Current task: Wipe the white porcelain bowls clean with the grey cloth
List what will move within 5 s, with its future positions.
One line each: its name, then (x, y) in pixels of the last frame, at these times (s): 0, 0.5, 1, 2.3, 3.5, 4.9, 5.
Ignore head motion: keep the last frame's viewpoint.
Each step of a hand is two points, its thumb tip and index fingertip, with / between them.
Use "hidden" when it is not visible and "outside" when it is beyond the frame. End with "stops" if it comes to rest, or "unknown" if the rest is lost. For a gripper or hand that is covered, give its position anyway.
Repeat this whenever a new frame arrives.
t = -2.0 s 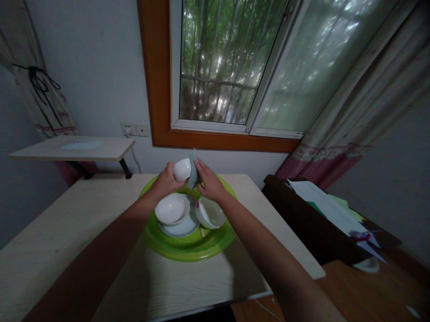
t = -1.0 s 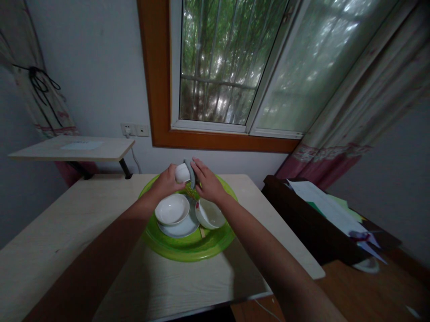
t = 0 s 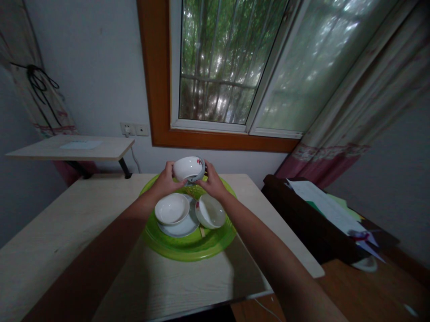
white porcelain bowl with red pattern: (189, 168) (188, 171) (179, 171) (184, 166) (186, 167) (180, 173) (182, 171)
grey cloth: (202, 175) (199, 173) (187, 170) (192, 178) (196, 178) (188, 177) (192, 173)
right hand: (194, 181)/(201, 159) (200, 182)/(198, 160) (189, 186)/(184, 168) (196, 177)/(198, 160) (193, 179)/(201, 158) (191, 186)/(185, 168) (193, 182)/(191, 164)

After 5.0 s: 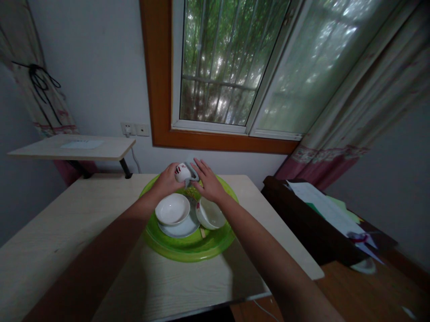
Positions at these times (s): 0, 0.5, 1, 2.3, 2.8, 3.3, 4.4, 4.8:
grey cloth: (192, 174) (195, 175) (196, 174) (188, 168) (195, 177) (192, 170) (200, 185) (202, 176)
right hand: (193, 183)/(191, 164) (195, 181)/(197, 161) (196, 180)/(197, 160) (193, 181)/(187, 168) (196, 177)/(196, 161) (194, 182)/(191, 165) (194, 180)/(202, 163) (193, 182)/(199, 163)

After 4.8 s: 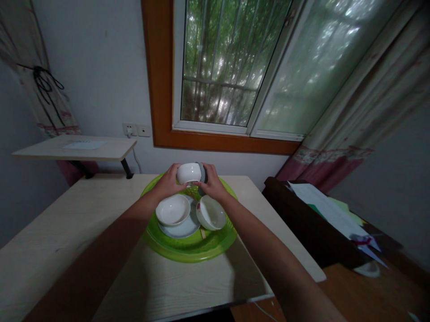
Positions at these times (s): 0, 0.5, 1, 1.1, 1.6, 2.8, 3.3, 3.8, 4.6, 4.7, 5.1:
white porcelain bowl with red pattern: (189, 173) (180, 168) (184, 169) (185, 168) (188, 170) (191, 174) stops
grey cloth: (203, 177) (191, 174) (192, 180) (193, 180) (197, 189) (199, 188) (200, 190) (201, 190) (204, 187) stops
right hand: (194, 183)/(200, 163) (192, 184)/(189, 166) (198, 176)/(198, 161) (200, 174)/(200, 161) (201, 180)/(201, 161) (206, 170)/(201, 163) (207, 170)/(202, 168) (207, 171)/(203, 169) (208, 170)/(207, 169) stops

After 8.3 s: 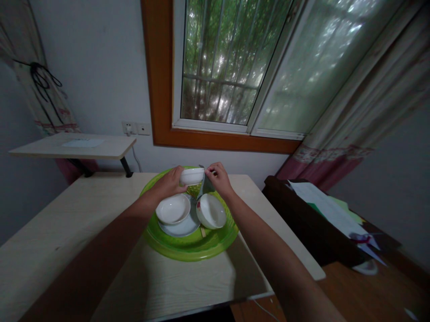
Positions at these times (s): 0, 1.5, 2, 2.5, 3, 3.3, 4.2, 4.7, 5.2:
white porcelain bowl with red pattern: (192, 176) (192, 177) (192, 177) (192, 177) (191, 177) (192, 177) (183, 171) (188, 169) (188, 170)
grey cloth: (205, 185) (205, 185) (205, 185) (205, 185) (206, 185) (206, 185) (194, 178) (198, 178) (198, 177)
left hand: (186, 186)/(185, 175) (185, 187)/(185, 175) (185, 187)/(185, 175) (185, 187)/(185, 176) (186, 187)/(185, 175) (186, 187)/(185, 175) (187, 182)/(181, 169) (188, 181)/(180, 168) (188, 182)/(184, 165)
right hand: (207, 171)/(207, 173) (207, 171)/(208, 173) (207, 171)/(208, 173) (207, 171)/(208, 173) (206, 171)/(207, 173) (207, 170)/(209, 173) (193, 181)/(194, 163) (195, 179)/(202, 158) (195, 181)/(201, 160)

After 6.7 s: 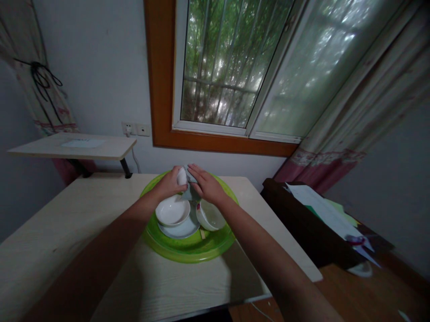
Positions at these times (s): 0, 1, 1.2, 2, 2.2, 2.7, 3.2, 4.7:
grey cloth: (191, 184) (190, 183) (193, 184) (192, 187) (192, 186) (197, 186) (195, 188) (197, 178)
right hand: (193, 184)/(188, 168) (194, 184)/(187, 176) (196, 181)/(190, 171) (199, 177)/(196, 165) (198, 177)/(197, 164) (199, 176)/(195, 165) (196, 181)/(191, 168) (193, 184)/(196, 163)

